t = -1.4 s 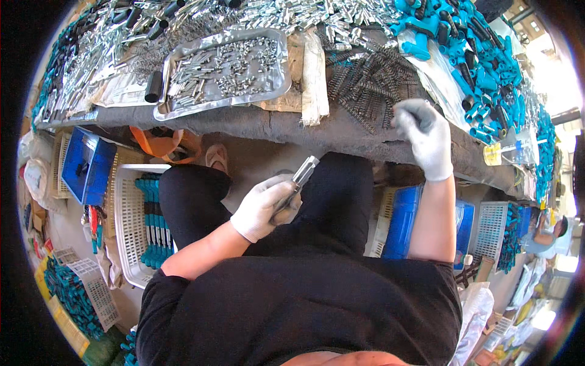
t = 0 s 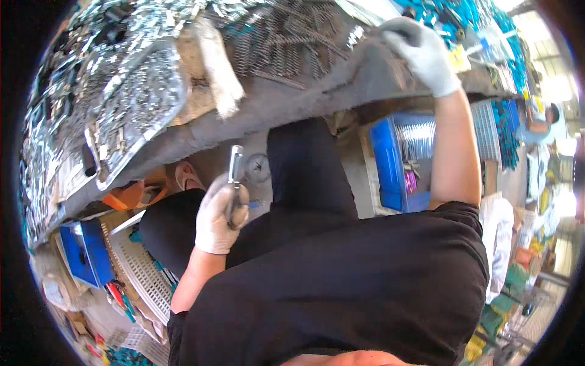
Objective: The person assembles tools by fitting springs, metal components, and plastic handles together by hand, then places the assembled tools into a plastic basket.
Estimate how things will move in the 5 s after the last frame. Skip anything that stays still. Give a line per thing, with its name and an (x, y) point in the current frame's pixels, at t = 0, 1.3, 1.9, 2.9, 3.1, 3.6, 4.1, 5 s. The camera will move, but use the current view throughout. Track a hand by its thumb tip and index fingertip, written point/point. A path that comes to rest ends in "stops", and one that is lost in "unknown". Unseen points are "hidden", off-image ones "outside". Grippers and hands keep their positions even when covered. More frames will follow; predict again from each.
slotted metal tool body: (234, 178) (281, 180) (289, 189) (273, 209) (282, 209) (294, 213) (300, 223) (291, 220)
thin metal rod: hidden hidden (341, 171) (302, 195) (313, 203) (355, 172) (324, 209) hidden
left hand: (224, 185)/(239, 175) (278, 183)/(282, 179) (299, 203)/(299, 200) (294, 231)/(286, 227) (298, 234)/(288, 227) (291, 230)/(299, 220) (290, 245)/(300, 221) (281, 244)/(294, 226)
right hand: (388, 36)/(383, 31) (429, 135)/(431, 135) (345, 173)/(342, 159) (304, 204)/(302, 177) (312, 212)/(308, 196) (380, 168)/(372, 165) (339, 206)/(329, 205) (312, 190)/(297, 191)

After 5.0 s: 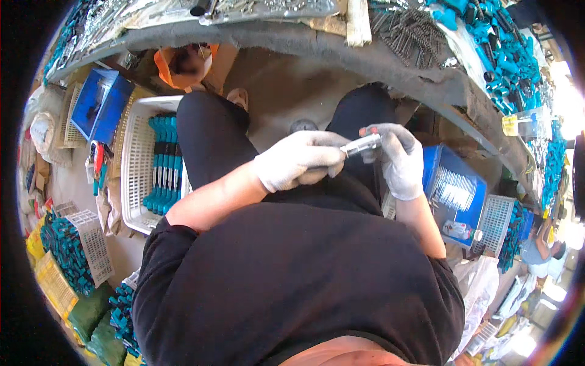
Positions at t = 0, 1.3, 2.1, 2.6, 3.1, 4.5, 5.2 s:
slotted metal tool body: (355, 147) (304, 107) (323, 131) (329, 141) (298, 107) (295, 100) (331, 131)
dark coil spring: hidden hidden hidden hidden hidden (332, 77) (352, 124)
left hand: (342, 155)/(352, 157) (287, 111)/(299, 121) (308, 141)/(319, 144) (316, 149)/(329, 152) (288, 114)/(304, 123) (282, 106)/(288, 123) (319, 130)/(326, 143)
right hand: (384, 133)/(371, 130) (330, 82)/(328, 89) (352, 110)/(348, 111) (356, 122)/(352, 123) (340, 41)/(339, 43) (345, 52)/(344, 60) (452, 42)/(454, 41)

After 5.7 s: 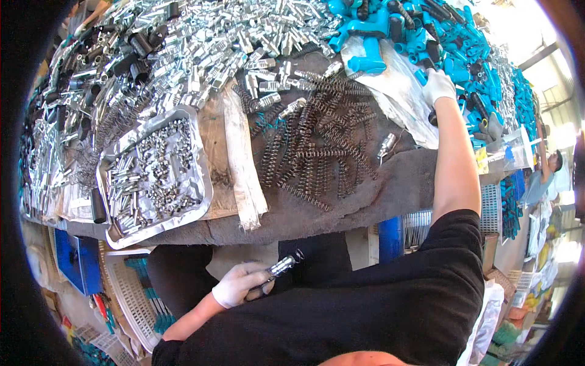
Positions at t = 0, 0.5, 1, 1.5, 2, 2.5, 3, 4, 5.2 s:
slotted metal tool body: (278, 268) (271, 279) (261, 322) (257, 330) (241, 324) (233, 319) (224, 319) hidden hidden
teal plastic tube housing: hidden (409, 93) (294, 288) (271, 310) (256, 305) (244, 298) (235, 300) (197, 285) (193, 294)
left hand: (267, 274)/(269, 288) (257, 290)/(274, 287) (256, 326)/(263, 327) (251, 322)/(266, 321) (235, 316)/(250, 316) (221, 308)/(238, 308) (211, 300)/(232, 311) (190, 295)/(208, 280) (186, 306)/(207, 290)
right hand: (429, 80)/(431, 75) (424, 75)/(421, 58) (302, 284)/(301, 268) (264, 286)/(277, 289) (252, 279)/(261, 285) (239, 270)/(250, 277) (231, 275)/(239, 278) (140, 152)/(137, 148) (164, 129)/(163, 117)

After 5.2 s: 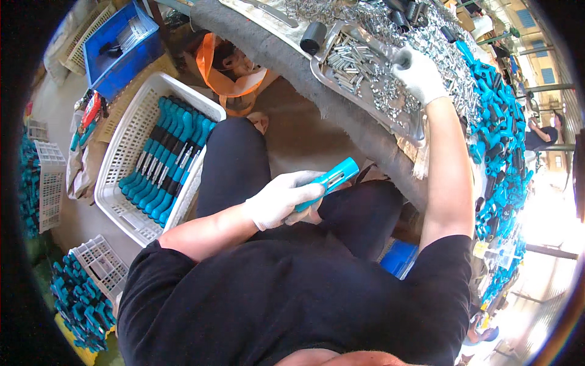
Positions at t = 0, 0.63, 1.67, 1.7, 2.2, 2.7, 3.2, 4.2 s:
teal plastic tube housing: (329, 182) (347, 210) (363, 218) (362, 218) (372, 223) (378, 224) (390, 194) (341, 168)
left hand: (325, 188)/(334, 189) (344, 220)/(350, 207) (355, 233)/(349, 232) (354, 233)/(346, 235) (356, 239)/(343, 248) (359, 239)/(346, 249) (372, 218)/(369, 213) (337, 188)/(338, 189)
right hand: (394, 69)/(397, 62) (360, 213)/(360, 204) (359, 224)/(382, 198) (358, 222)/(382, 198) (373, 225)/(393, 189) (378, 224)/(397, 193) (399, 198)/(411, 154) (381, 71)/(378, 67)

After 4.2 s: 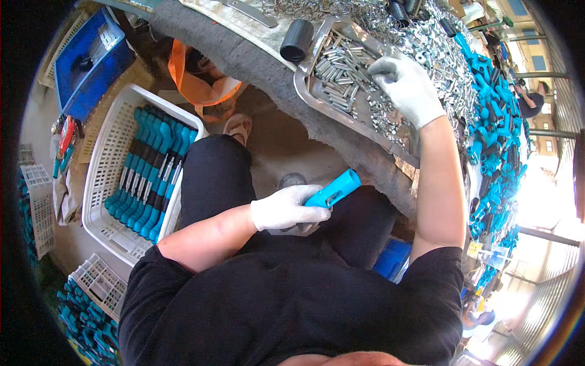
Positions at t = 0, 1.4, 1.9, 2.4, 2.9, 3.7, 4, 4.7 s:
teal plastic tube housing: (333, 192) (332, 185) (358, 211) (369, 239) (369, 235) (331, 188) (330, 183) (354, 232)
left hand: (329, 217)/(330, 213) (320, 196)/(329, 196) (349, 236)/(340, 210) (351, 262)/(354, 232) (355, 259)/(360, 220) (324, 207)/(327, 182) (321, 199)/(329, 178) (343, 265)/(348, 227)
right hand: (379, 77)/(375, 72) (431, 129)/(436, 125) (353, 231)/(367, 232) (362, 251)/(371, 240) (377, 229)/(389, 205) (380, 87)/(381, 84) (418, 148)/(415, 136) (343, 252)/(356, 213)

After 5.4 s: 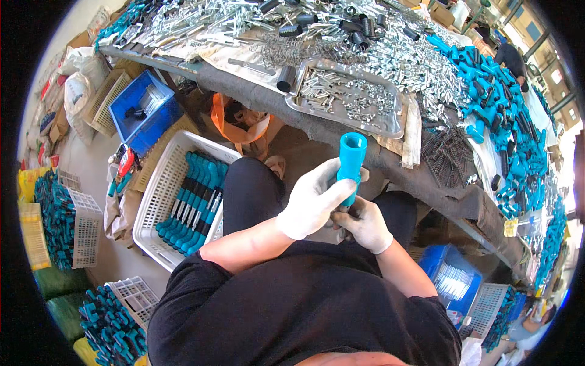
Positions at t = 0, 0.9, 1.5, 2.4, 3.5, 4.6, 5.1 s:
teal plastic tube housing: (350, 167) (359, 184) (362, 221) (353, 264) (368, 229) (371, 244) (368, 217)
black ribbed grip sleeve: hidden (377, 24) (396, 206) (397, 265) (373, 227) (372, 244) (369, 217)
dark coil spring: hidden hidden hidden hidden (461, 173) (393, 246) (385, 220)
left hand: (350, 182)/(356, 166) (352, 190)/(357, 190) (354, 227)/(355, 237) (348, 275)/(348, 269) (376, 249)/(373, 236) (372, 261)/(376, 242) (372, 232)/(372, 218)
right hand: (331, 218)/(332, 213) (372, 28)/(377, 20) (391, 214)/(395, 193) (384, 277)/(394, 262) (457, 176)/(460, 166) (423, 240)/(412, 215) (476, 131)/(487, 138)

